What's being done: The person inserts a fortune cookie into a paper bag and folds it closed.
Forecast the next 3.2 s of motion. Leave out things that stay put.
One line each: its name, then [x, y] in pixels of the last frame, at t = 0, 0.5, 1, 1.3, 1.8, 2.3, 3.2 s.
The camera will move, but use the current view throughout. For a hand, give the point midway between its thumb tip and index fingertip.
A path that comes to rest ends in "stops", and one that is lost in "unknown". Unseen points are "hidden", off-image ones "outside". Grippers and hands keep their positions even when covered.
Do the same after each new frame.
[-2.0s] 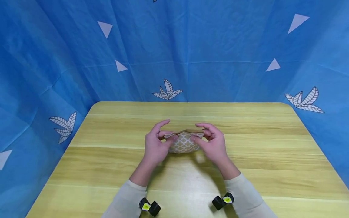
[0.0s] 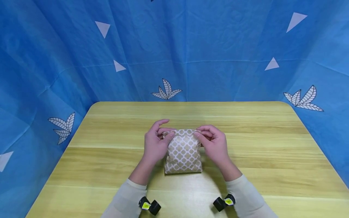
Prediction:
patterned brown paper bag: [183, 151] [184, 154] [184, 156] stops
left hand: [174, 126] [174, 127] [172, 129] [173, 133] [174, 134] stops

